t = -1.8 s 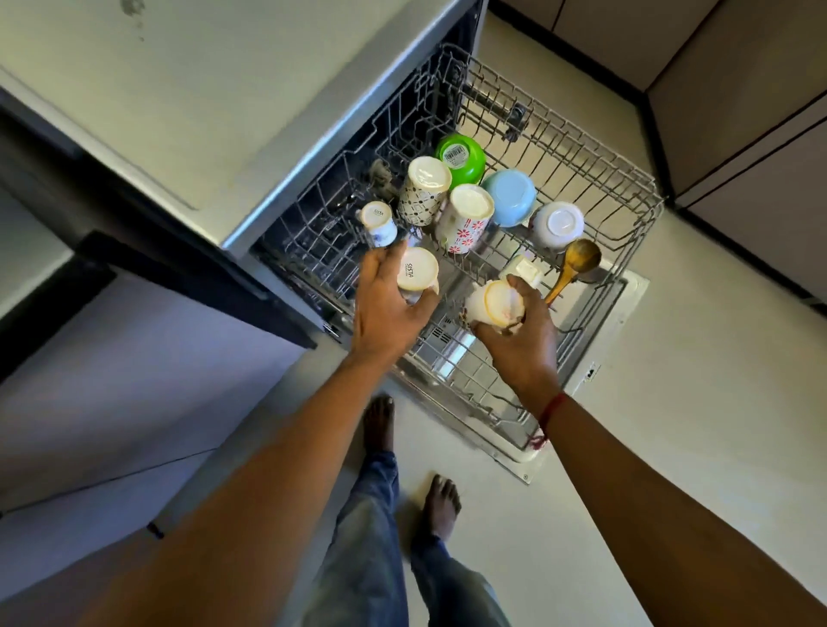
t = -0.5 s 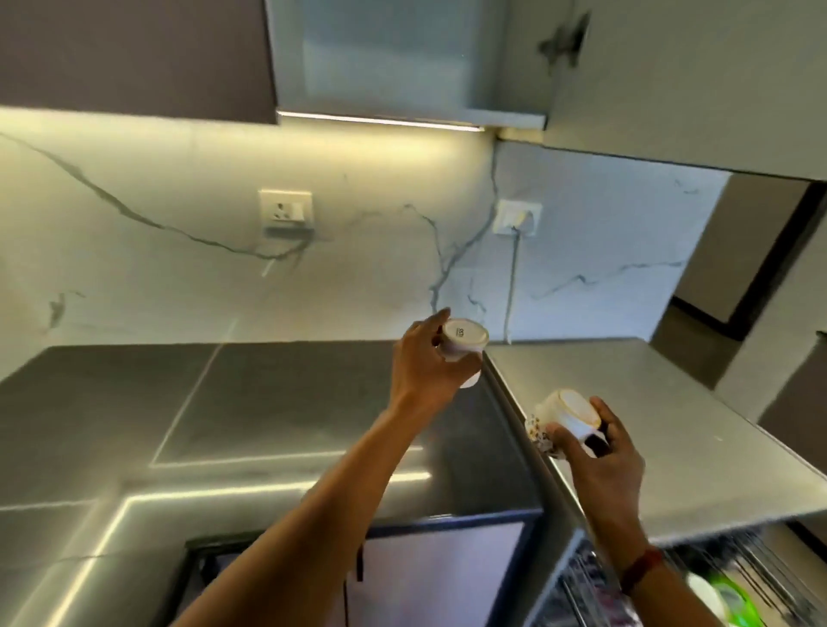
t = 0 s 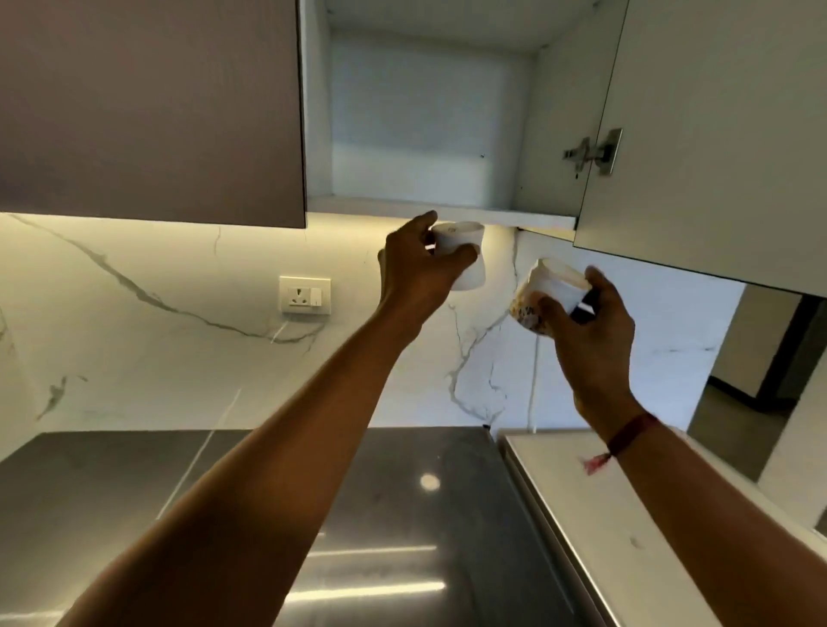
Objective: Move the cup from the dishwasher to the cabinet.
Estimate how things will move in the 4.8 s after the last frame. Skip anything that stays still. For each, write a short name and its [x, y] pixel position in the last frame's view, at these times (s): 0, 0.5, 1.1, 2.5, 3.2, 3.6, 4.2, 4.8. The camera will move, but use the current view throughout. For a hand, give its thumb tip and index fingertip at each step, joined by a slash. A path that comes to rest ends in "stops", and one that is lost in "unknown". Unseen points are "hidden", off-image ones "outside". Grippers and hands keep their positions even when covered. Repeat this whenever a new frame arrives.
small white curved cup with pink motif: [460, 253] [456, 171] [446, 188] hidden [462, 190] stops
short white mug with floral border: [548, 296] [517, 175] [494, 189] stops
left hand: [474, 243]/[431, 210] [471, 163]/[435, 141] [455, 183]/[435, 164] [463, 174]/[444, 138] [547, 414]/[551, 364] [719, 600]/[718, 522] outside outside
right hand: [537, 291]/[583, 259] [509, 171]/[526, 160] [484, 183]/[502, 179] [491, 197]/[528, 169] [588, 419]/[612, 370] outside/[801, 564] outside outside

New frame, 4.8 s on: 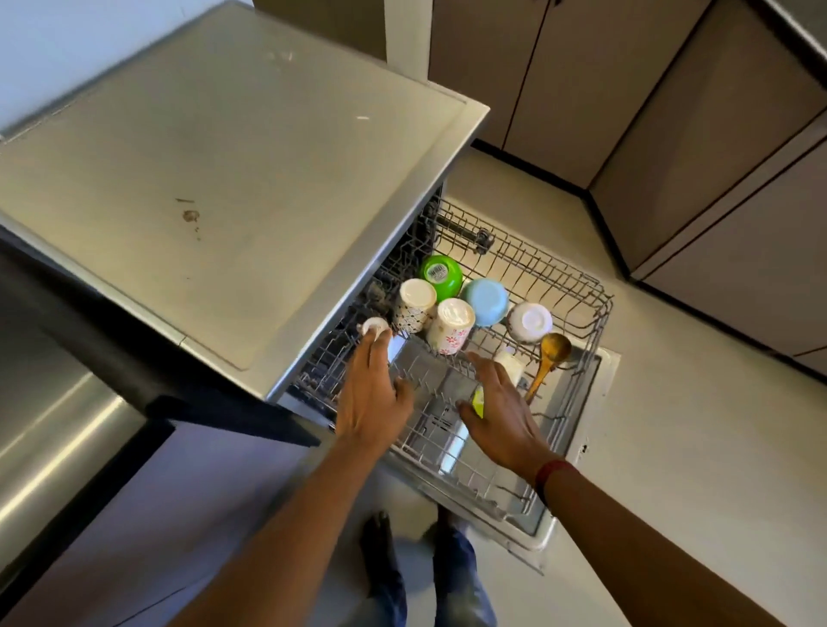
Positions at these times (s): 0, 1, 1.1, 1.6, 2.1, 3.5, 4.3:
small white cup with blue flower: [376, 332] [381, 329] [381, 330] [387, 336] [392, 355] hidden hidden
tall white mug with red flowers: [450, 326] [448, 320] [449, 321] [459, 328] [464, 347] hidden hidden
left hand: [406, 374]/[386, 327] [395, 341]/[358, 311] [394, 340]/[358, 311] [394, 347]/[372, 323] [409, 368]/[381, 343] unknown
right hand: [461, 402]/[469, 350] [437, 337]/[463, 300] [437, 337]/[462, 300] [448, 338]/[475, 309] [455, 354]/[486, 324] unknown

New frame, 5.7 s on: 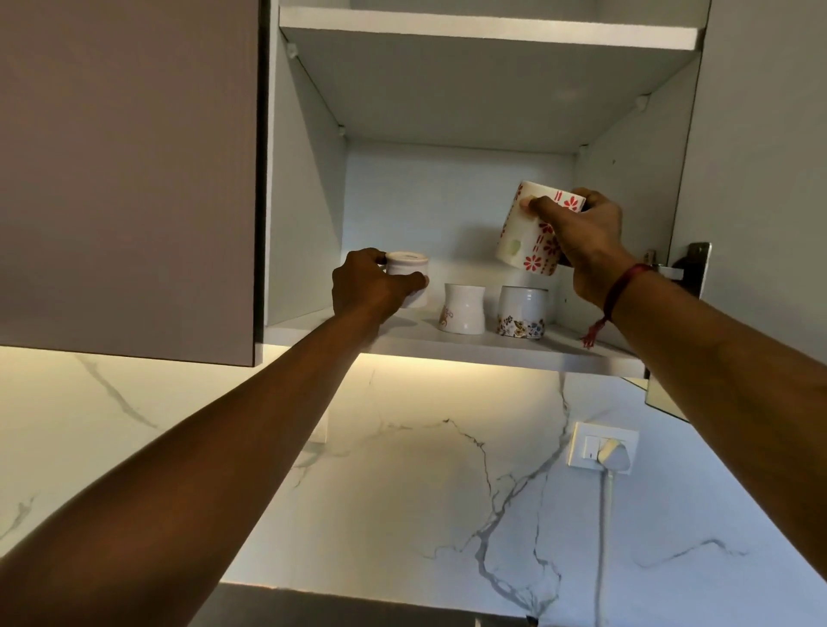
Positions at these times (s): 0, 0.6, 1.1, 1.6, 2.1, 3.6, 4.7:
small white cup with blue flower: [406, 278] [414, 302] [417, 306] [420, 306] [422, 305] hidden hidden
tall white mug with red flowers: [538, 229] [518, 255] [511, 279] [508, 283] [509, 281] hidden hidden
left hand: [427, 276]/[391, 262] [429, 300]/[404, 290] [432, 306]/[407, 300] [434, 308]/[408, 300] [435, 302]/[400, 297] unknown
right hand: [528, 201]/[555, 197] [507, 238]/[527, 235] [499, 277]/[516, 273] [501, 286]/[511, 285] [500, 259]/[510, 272] unknown

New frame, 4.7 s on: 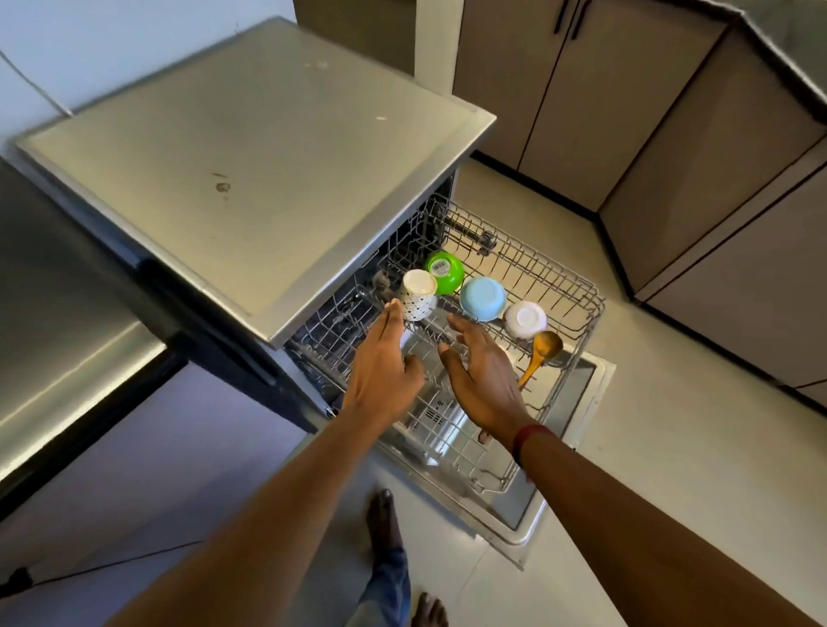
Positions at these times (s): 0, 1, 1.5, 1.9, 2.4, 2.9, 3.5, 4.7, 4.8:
tall mug with geometric dot pattern: [417, 295] [413, 288] [425, 286] [429, 299] [309, 367] outside hidden hidden hidden
left hand: [416, 346]/[393, 292] [387, 314]/[372, 286] [385, 328]/[371, 302] [379, 336]/[361, 300] [173, 436]/[148, 376] unknown
right hand: [444, 341]/[450, 312] [408, 304]/[424, 270] [413, 296]/[434, 265] [425, 294]/[450, 269] [301, 345]/[277, 332] unknown

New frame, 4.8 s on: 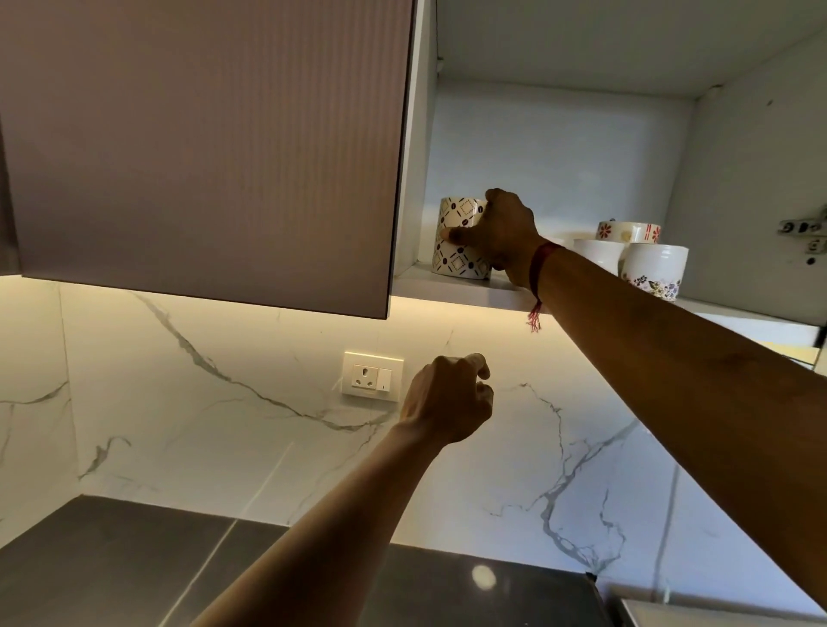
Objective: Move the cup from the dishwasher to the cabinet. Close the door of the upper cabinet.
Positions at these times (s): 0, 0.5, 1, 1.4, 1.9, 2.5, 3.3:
left hand: [481, 383]/[485, 371] [508, 410]/[510, 394] [655, 520]/[658, 504] outside unknown
right hand: [440, 229]/[476, 209] [473, 272]/[484, 217] [667, 445]/[686, 374] outside unknown

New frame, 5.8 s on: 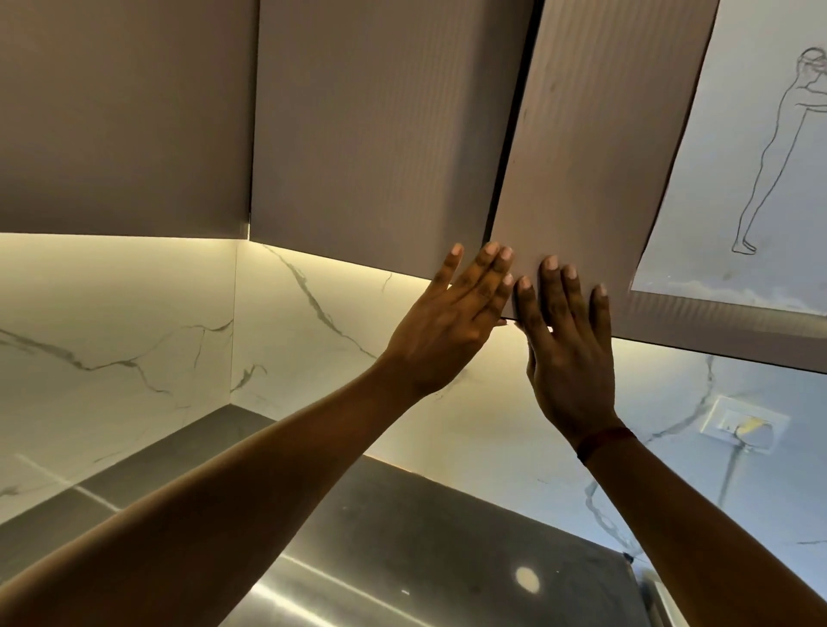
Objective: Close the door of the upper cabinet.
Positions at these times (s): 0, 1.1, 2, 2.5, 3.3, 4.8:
upper cabinet door with paper drawing: [672, 175] [590, 177] [494, 182] stops
plain brown ribbed upper cabinet door: [381, 136] [381, 136] [381, 136] [357, 118] outside outside
left hand: [478, 311]/[503, 265] [462, 283]/[459, 242] [256, 228]/[259, 236] [245, 225]/[254, 230] [156, 264]/[165, 274] [558, 566]/[602, 389]
right hand: [546, 318]/[537, 273] [485, 301]/[499, 259] [337, 294]/[332, 240] [329, 304]/[322, 244] [288, 365]/[310, 260] [647, 518]/[672, 338]

